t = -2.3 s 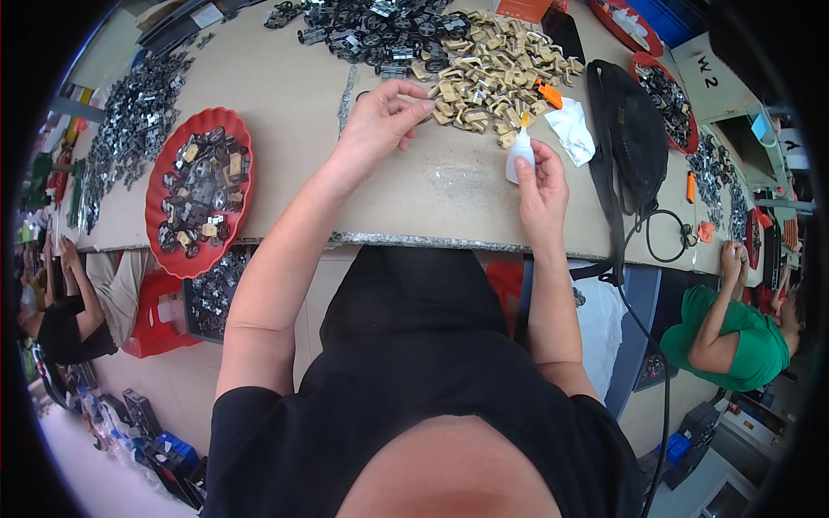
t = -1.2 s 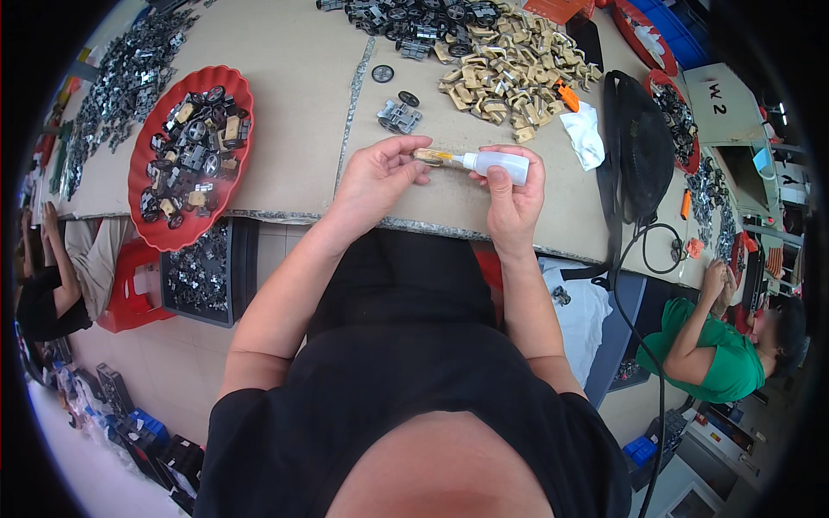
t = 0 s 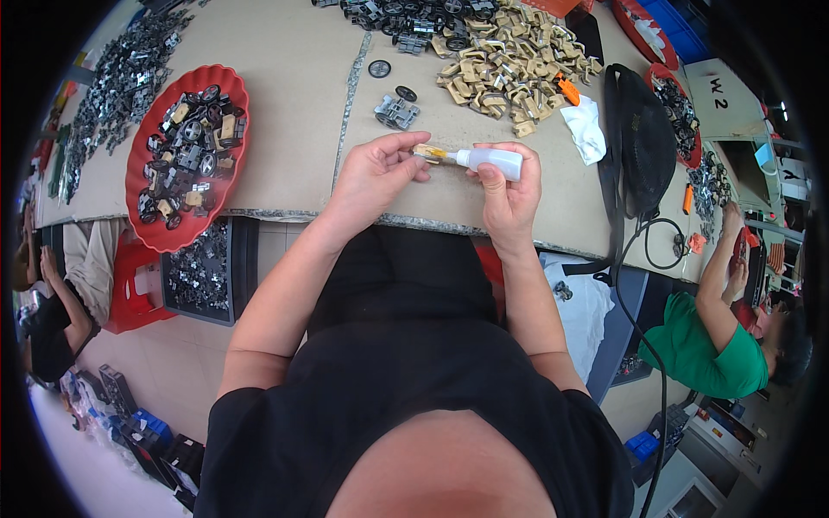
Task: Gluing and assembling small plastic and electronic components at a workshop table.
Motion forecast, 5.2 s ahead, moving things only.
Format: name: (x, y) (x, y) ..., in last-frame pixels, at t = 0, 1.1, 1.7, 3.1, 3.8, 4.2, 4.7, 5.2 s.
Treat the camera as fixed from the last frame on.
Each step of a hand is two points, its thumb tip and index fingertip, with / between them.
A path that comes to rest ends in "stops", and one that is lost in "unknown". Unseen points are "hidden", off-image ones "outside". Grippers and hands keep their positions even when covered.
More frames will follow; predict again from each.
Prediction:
small glue bottle with yellow nozzle: (491, 162) (491, 164) (542, 151) stops
tan toy car seat: (427, 153) (425, 151) (431, 150) (487, 167) (477, 168) (446, 138) (439, 144) (435, 150)
gray toy car chassis with wheels: (398, 109) (398, 109) (398, 109) (395, 125) (383, 130) (410, 139) (414, 154) (407, 160)
left hand: (424, 160)/(430, 137) (419, 156)/(424, 136) (422, 155)/(431, 139) (393, 115)/(413, 93) (388, 147)/(378, 103) (412, 167)/(403, 124) (411, 164)/(421, 137) (401, 165)/(409, 141)
right hand: (482, 164)/(494, 148) (477, 165)/(494, 151) (538, 157)/(557, 143) (507, 178)/(482, 159) (492, 177)/(477, 156) (465, 141)/(447, 131) (457, 148)/(441, 136) (449, 158)/(437, 134)

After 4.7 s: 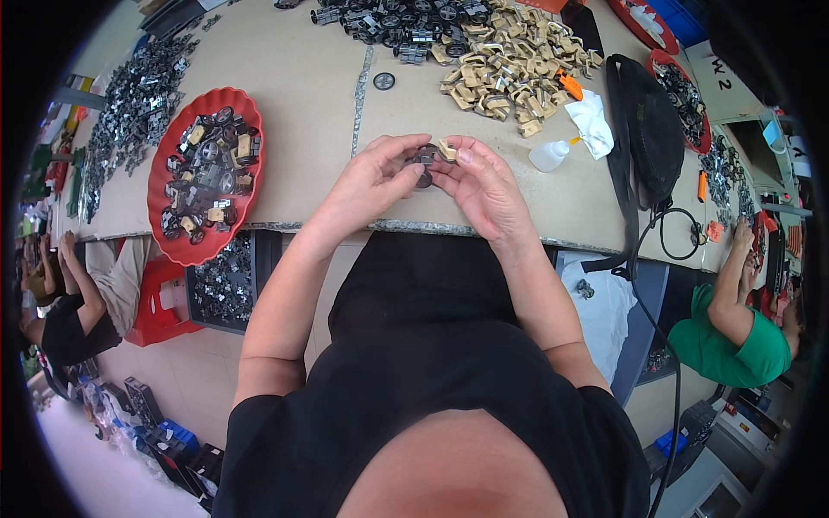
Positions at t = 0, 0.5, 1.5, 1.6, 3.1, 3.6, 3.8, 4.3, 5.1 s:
tan toy car seat: (446, 150) (442, 156) (450, 168) (449, 167) (427, 171) (431, 169) (429, 172) (439, 182) hidden
gray toy car chassis with wheels: (422, 162) (416, 168) (433, 167) (433, 165) (421, 174) (426, 174) (427, 180) (436, 190) (413, 184)
left hand: (421, 171)/(429, 145) (410, 174)/(416, 150) (435, 182)/(432, 152) (435, 181)/(432, 151) (420, 196)/(416, 162) (422, 188)/(417, 171) (419, 187)/(417, 162) (425, 196)/(429, 173) (412, 193)/(408, 168)
right hand: (463, 152)/(447, 142) (455, 163)/(443, 141) (460, 180)/(451, 148) (461, 179)/(450, 148) (435, 173)/(431, 161) (424, 197)/(425, 162) (433, 197)/(430, 169) (447, 203)/(449, 180) (433, 203)/(436, 188)

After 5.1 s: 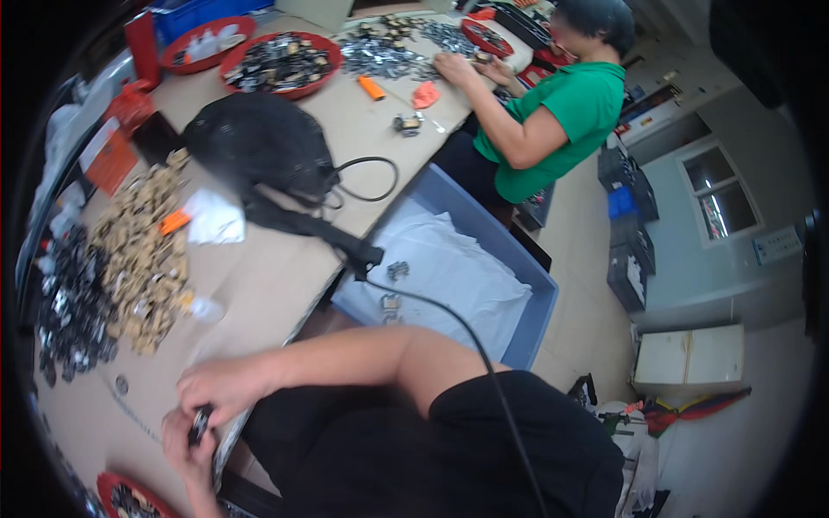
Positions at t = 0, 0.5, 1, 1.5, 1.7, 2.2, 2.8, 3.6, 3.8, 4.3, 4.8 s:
left hand: (208, 428)/(188, 418) (210, 453)/(192, 439) (211, 453)/(198, 439) (206, 435)/(191, 421) (203, 432)/(184, 423) (199, 433)/(182, 422) (206, 435)/(184, 423) (199, 435)/(180, 424) stops

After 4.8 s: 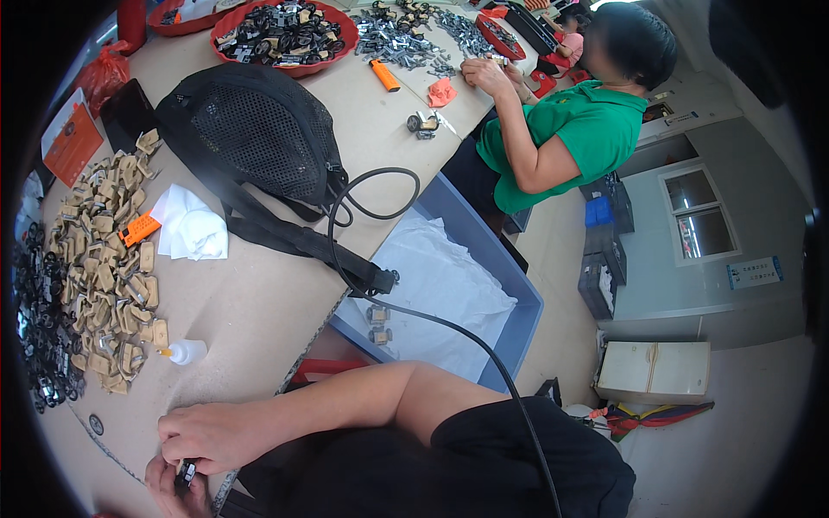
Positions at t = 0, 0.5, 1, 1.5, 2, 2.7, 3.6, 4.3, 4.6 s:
tan toy car seat: hidden (172, 447) (174, 444) (178, 451) (176, 459) (180, 467) (170, 475) (170, 463) (158, 467)
gray toy car chassis with wheels: (187, 473) (181, 455) (172, 442) (171, 447) (170, 455) (174, 463) (166, 466) (165, 456) (152, 459)
left hand: (187, 469)/(166, 462) (192, 460)/(167, 456) (187, 466)/(168, 464) (185, 455)/(158, 440) (180, 461)/(153, 446) (181, 469)/(157, 456) (174, 473)/(150, 462) (172, 464)/(150, 452) (159, 472)/(139, 458)
right hand: (202, 471)/(187, 462) (204, 458)/(165, 441) (181, 444)/(159, 420) (187, 455)/(159, 432) (186, 460)/(161, 438) (192, 466)/(161, 447) (188, 469)/(160, 442) (185, 465)/(165, 442) (180, 474)/(149, 445)

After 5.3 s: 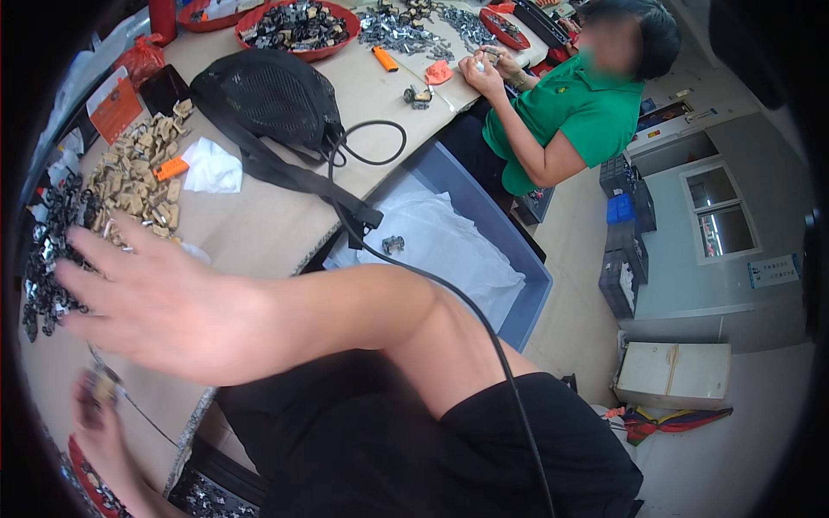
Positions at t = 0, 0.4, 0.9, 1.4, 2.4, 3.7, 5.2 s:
tan toy car seat: (104, 387) (127, 435) (162, 370) (166, 365) (171, 358) (188, 350) (187, 371)
gray toy car chassis with wheels: (102, 386) (128, 435) (161, 360) (164, 355) (168, 350) (182, 343) (191, 376)
left hand: (110, 408)/(94, 388) (131, 446)/(113, 424) (163, 373)/(144, 354) (168, 366)/(149, 349) (168, 364)/(152, 347) (175, 361)/(165, 349) (197, 396)/(178, 383)
right hand: (181, 365)/(120, 322) (246, 383)/(198, 344) (172, 377)/(158, 340) (175, 364)/(162, 337) (175, 356)/(163, 332) (188, 349)/(169, 335) (200, 381)/(180, 370)

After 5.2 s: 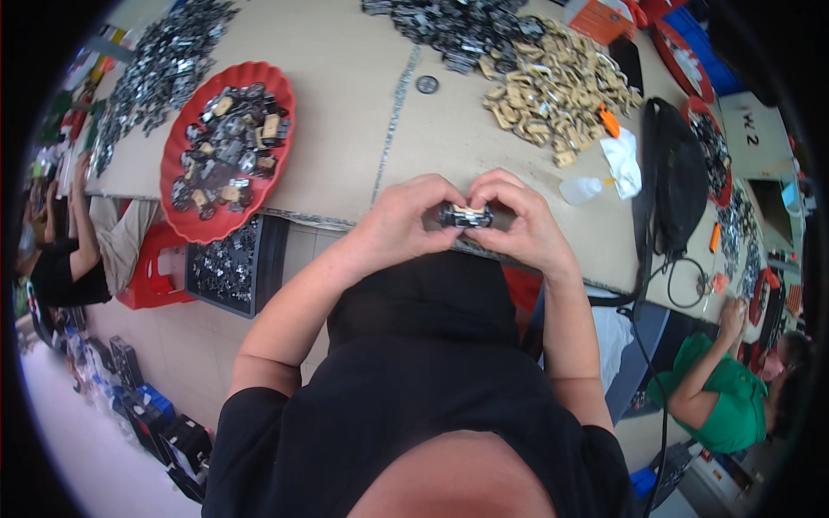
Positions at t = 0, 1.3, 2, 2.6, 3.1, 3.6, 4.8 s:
tan toy car seat: (468, 210) hidden hidden hidden (259, 168) stops
gray toy car chassis with wheels: (466, 216) (261, 161) (261, 161) (260, 163) (256, 175) stops
black toy wheel with silver spokes: (426, 84) (434, 77) (446, 186) (410, 163) (409, 144) (402, 132) (415, 123)
left hand: (449, 230)/(457, 205) (440, 92)/(432, 77) (438, 179)/(454, 178) (259, 166)/(253, 147) (191, 191)/(188, 175) (199, 209)/(193, 195) (182, 212)/(182, 203)
right hand: (475, 232)/(477, 207) (593, 216)/(595, 210) (465, 191)/(461, 172) (423, 166)/(419, 146) (426, 152)/(422, 128) (424, 138)/(421, 114) (436, 136)/(436, 108)

